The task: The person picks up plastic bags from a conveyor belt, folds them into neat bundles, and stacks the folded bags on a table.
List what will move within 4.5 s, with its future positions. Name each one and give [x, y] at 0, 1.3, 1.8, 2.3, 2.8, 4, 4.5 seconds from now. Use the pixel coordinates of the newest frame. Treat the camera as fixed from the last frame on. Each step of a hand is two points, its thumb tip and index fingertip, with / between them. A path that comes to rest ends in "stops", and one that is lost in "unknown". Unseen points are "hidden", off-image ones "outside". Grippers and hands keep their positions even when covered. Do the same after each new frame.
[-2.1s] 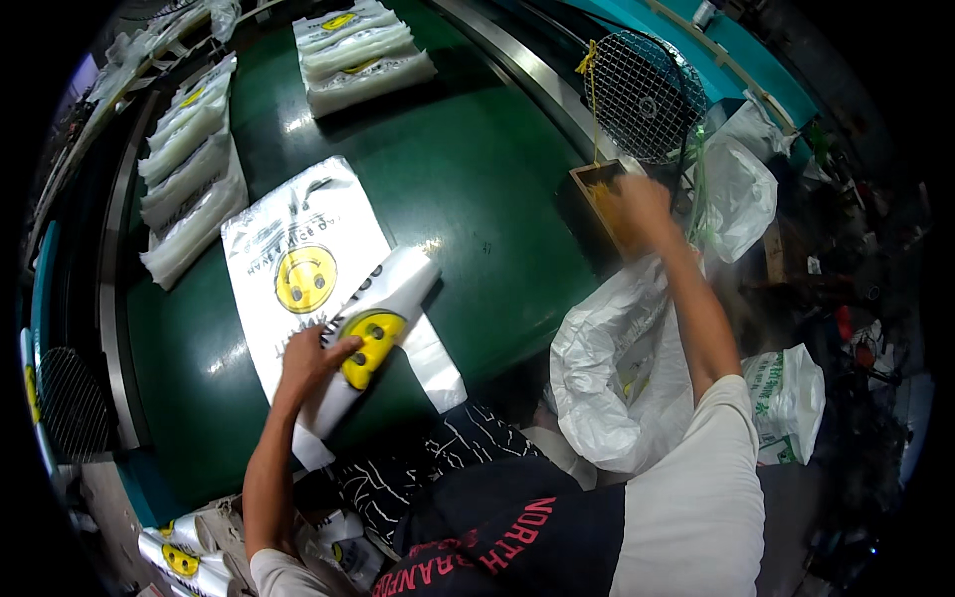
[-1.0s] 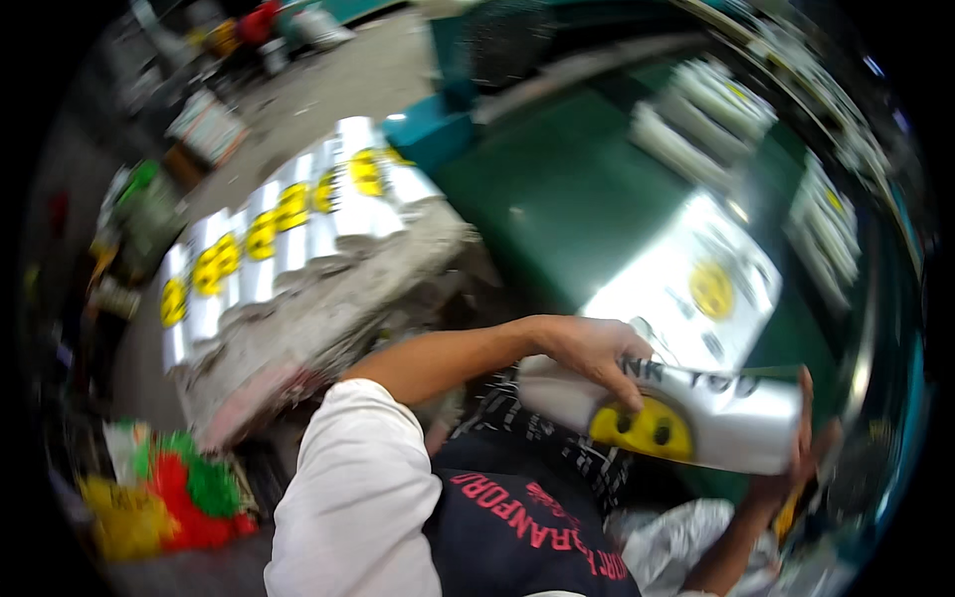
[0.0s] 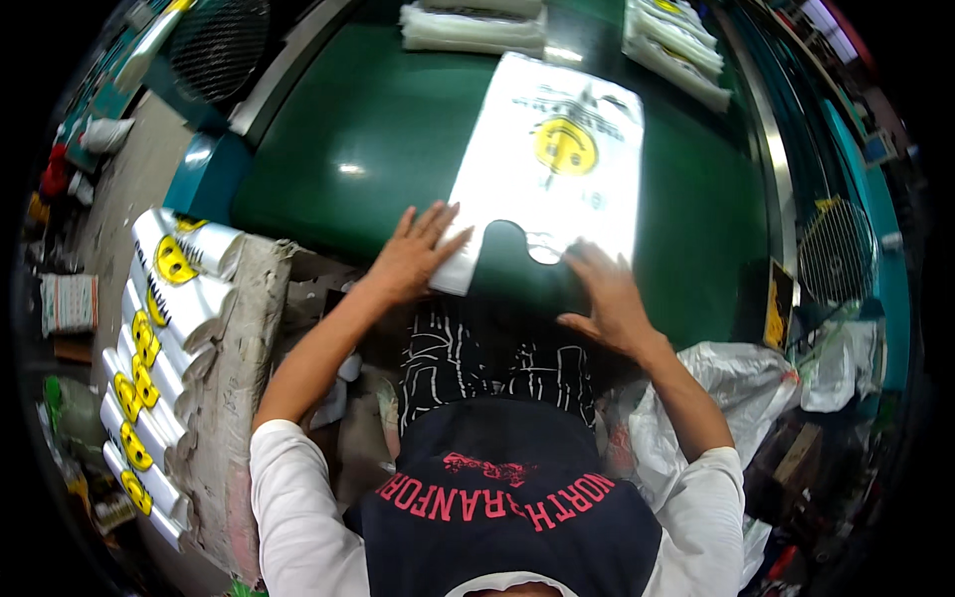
white smiley bag bundle: [555, 167] [545, 159] [546, 224] [545, 225] [545, 211] [643, 319] [139, 338]
left hand: [427, 282]/[472, 231] [556, 201]/[576, 172] [545, 265]/[552, 217] [506, 262]/[521, 212] [551, 217]/[544, 174] [629, 356]/[627, 324] [149, 346]/[159, 351]
right hand: [573, 316]/[581, 258] [598, 191]/[614, 209] [628, 202]/[632, 189] [586, 278]/[594, 254] [715, 231]/[716, 230] [746, 279]/[709, 240] [500, 165]/[488, 114]

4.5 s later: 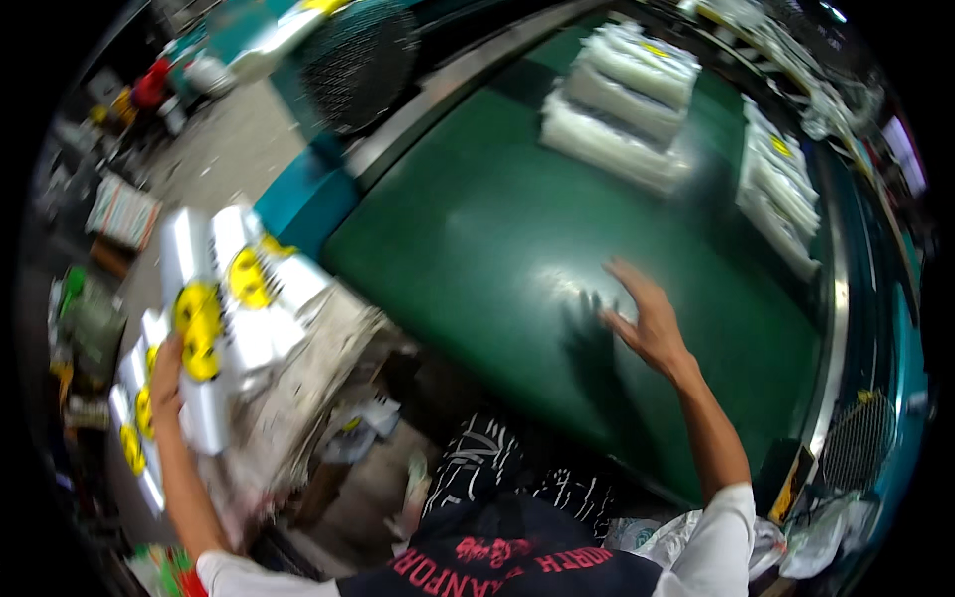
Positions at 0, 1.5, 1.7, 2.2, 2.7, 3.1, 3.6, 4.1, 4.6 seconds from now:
white smiley bag bundle: hidden [647, 383] [770, 394] [708, 331] [677, 342] [685, 358] [664, 363] [650, 344] [655, 326]
white smiley bag bundle: hidden [629, 361] [730, 337] [681, 314] [655, 320] [662, 329] [655, 324] [649, 320] [643, 316]
white smiley bag bundle: hidden [626, 357] [731, 339] [681, 313] [652, 317] [659, 326] hidden hidden hidden
left hand: [201, 331]/[209, 338] [566, 371]/[573, 357] [650, 296]/[645, 276] [615, 234]/[598, 222] [567, 341]/[580, 307] [595, 356]/[603, 330] [545, 432]/[554, 403] [586, 435]/[623, 389] [623, 389]/[655, 360]
right hand: [610, 317]/[617, 264] [685, 410]/[699, 381] [787, 392]/[794, 362] [743, 359]/[736, 338] [647, 413]/[695, 379] [666, 410]/[694, 383] [676, 449]/[684, 436] [651, 428]/[655, 401] [695, 356]/[701, 373]

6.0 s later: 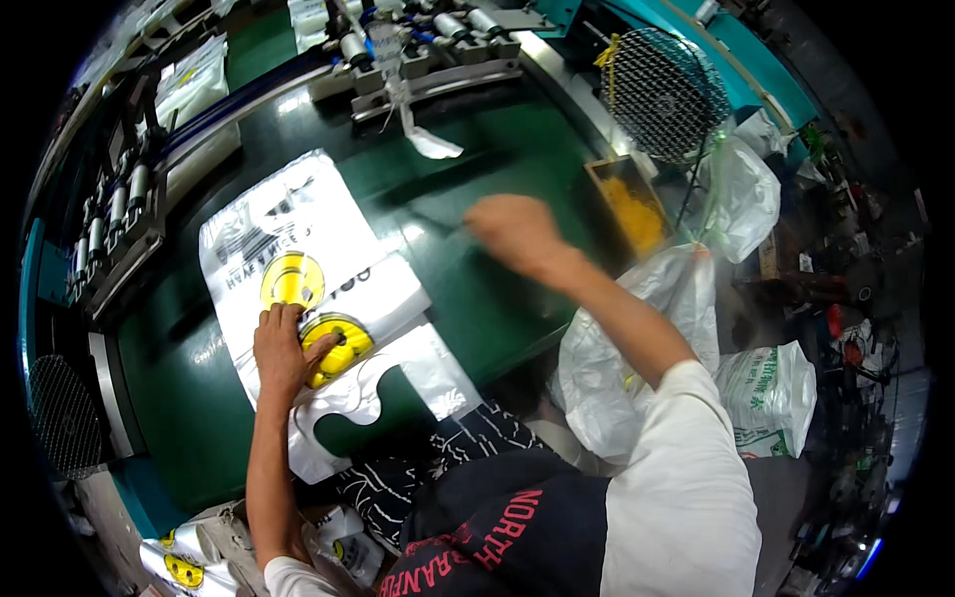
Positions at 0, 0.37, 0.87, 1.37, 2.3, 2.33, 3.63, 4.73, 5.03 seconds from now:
white smiley bag bundle: [343, 331] [380, 363] [495, 346] [301, 550] outside stops
white smiley bag bundle: [295, 284] [295, 284] [295, 284] [295, 284] [302, 296] [299, 298] [306, 297] [356, 321] [354, 326]
left hand: [337, 335]/[303, 311] [367, 346]/[350, 356] [463, 387]/[469, 372] [296, 523]/[294, 506] [274, 379]/[243, 365] [275, 385]/[247, 370] [348, 341]/[327, 312] [391, 386]/[374, 331] [364, 359]/[337, 316]
right hand: [480, 228]/[485, 220] [634, 204]/[638, 199] [522, 312]/[510, 298] [433, 447]/[385, 440] [402, 386]/[360, 335] [420, 394]/[370, 336] [366, 334]/[355, 316] [370, 236]/[372, 226] [418, 254]/[398, 247]

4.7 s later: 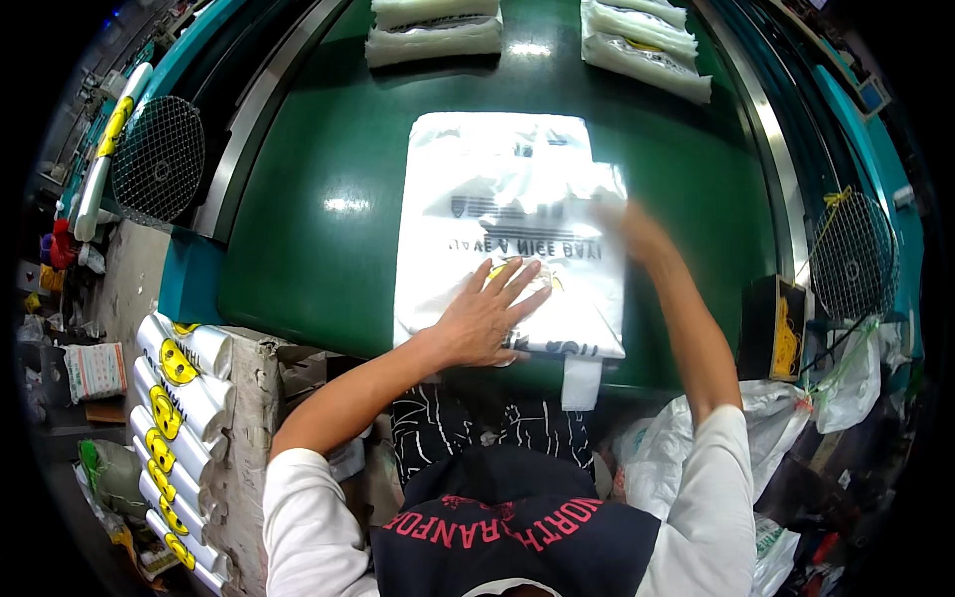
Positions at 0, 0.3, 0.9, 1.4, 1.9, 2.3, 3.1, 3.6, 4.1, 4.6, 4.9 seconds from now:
white smiley bag bundle: [530, 269] [524, 271] [527, 293] [516, 256] [509, 283] [635, 340] [181, 323] [181, 339] stops
white smiley bag bundle: [489, 216] [489, 216] [489, 216] [489, 216] [489, 216] [489, 216] [489, 216] [489, 216] [521, 249] [532, 254] [530, 259]
left hand: [523, 342]/[543, 288] [516, 304]/[514, 253] [472, 352]/[493, 302] [501, 262]/[489, 213] [514, 277]/[491, 274] [611, 367]/[611, 356] [172, 322]/[188, 321] [347, 327]/[328, 297] [418, 351]/[439, 314] [418, 368]/[444, 324] [439, 364]/[449, 325]
right hand: [588, 208]/[587, 200] [613, 250]/[602, 233] [562, 348]/[548, 298] [601, 230]/[611, 228] [784, 321]/[788, 319] [708, 335]/[717, 322] [536, 365]/[525, 307] [597, 379]/[593, 326] [626, 351]/[610, 333] [635, 355]/[619, 336] [643, 357]/[621, 341]

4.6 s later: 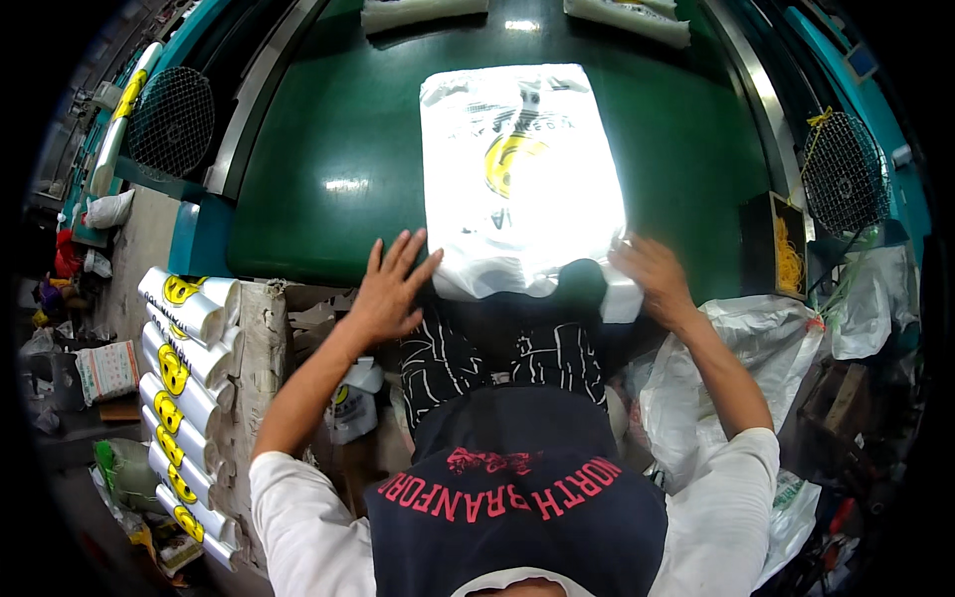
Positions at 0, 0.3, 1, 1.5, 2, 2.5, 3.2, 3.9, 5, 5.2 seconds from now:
white smiley bag bundle: [519, 176] [518, 181] [524, 175] [520, 148] [538, 206] [531, 233] [517, 220] [639, 235] [180, 304] [184, 297]
left hand: [418, 302]/[440, 252] [439, 299]/[446, 252] [527, 282]/[552, 213] [537, 209]/[549, 155] [555, 274]/[564, 220] [521, 294]/[533, 227] [516, 227]/[489, 194] [620, 265]/[610, 263] [178, 327]/[158, 316] [292, 233]/[270, 214]
right hand: [634, 274]/[615, 254] [642, 276]/[618, 259] [554, 242]/[580, 238] [572, 179]/[590, 195] [600, 135]/[602, 125] [585, 262]/[586, 216] [738, 183]/[733, 180] [725, 240]/[732, 222] [452, 67]/[439, 20] [473, 21]/[464, 9]

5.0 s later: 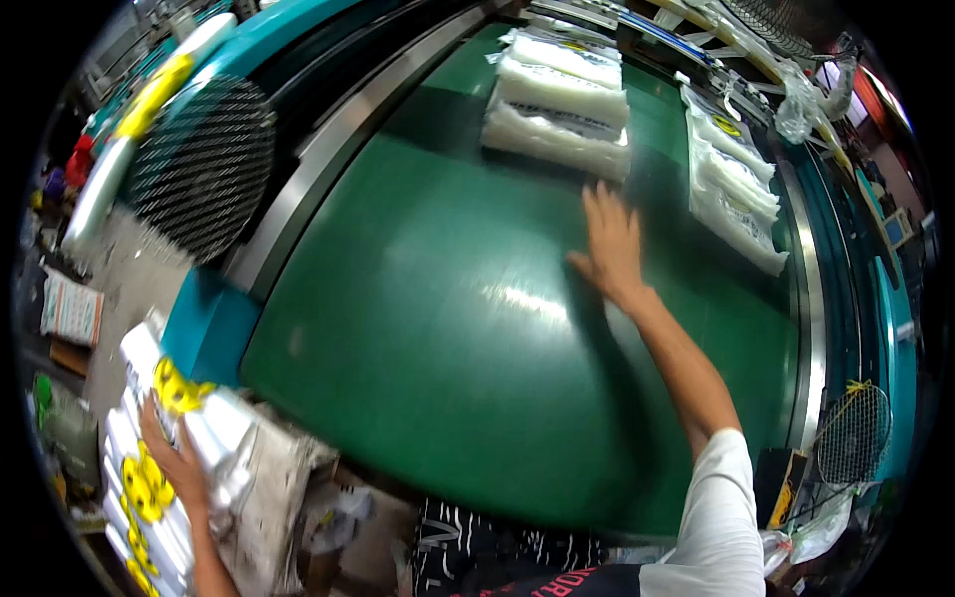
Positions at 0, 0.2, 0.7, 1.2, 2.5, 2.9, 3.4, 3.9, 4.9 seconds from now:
stack of white smiley bags: [555, 137] [558, 145] [563, 271] [582, 364] [534, 345] [546, 335] [616, 480] [600, 399] [559, 336]
white plastic offcuts: hidden hidden [515, 151] hidden [663, 549] [842, 540] hidden hidden hidden
left hand: [173, 422]/[150, 398] [342, 392]/[318, 353] [453, 457]/[427, 387] [492, 360]/[494, 324] [478, 387]/[490, 368] [492, 375]/[495, 353] [576, 570]/[586, 518] [527, 403]/[508, 362] [488, 393]/[475, 340]
right hand: [574, 252]/[589, 193] [597, 181]/[592, 160] [586, 367]/[585, 363] [666, 429]/[659, 415] [647, 537]/[669, 481] [841, 523]/[856, 538] [647, 491]/[659, 447] [649, 467]/[673, 430] [726, 574]/[748, 554]

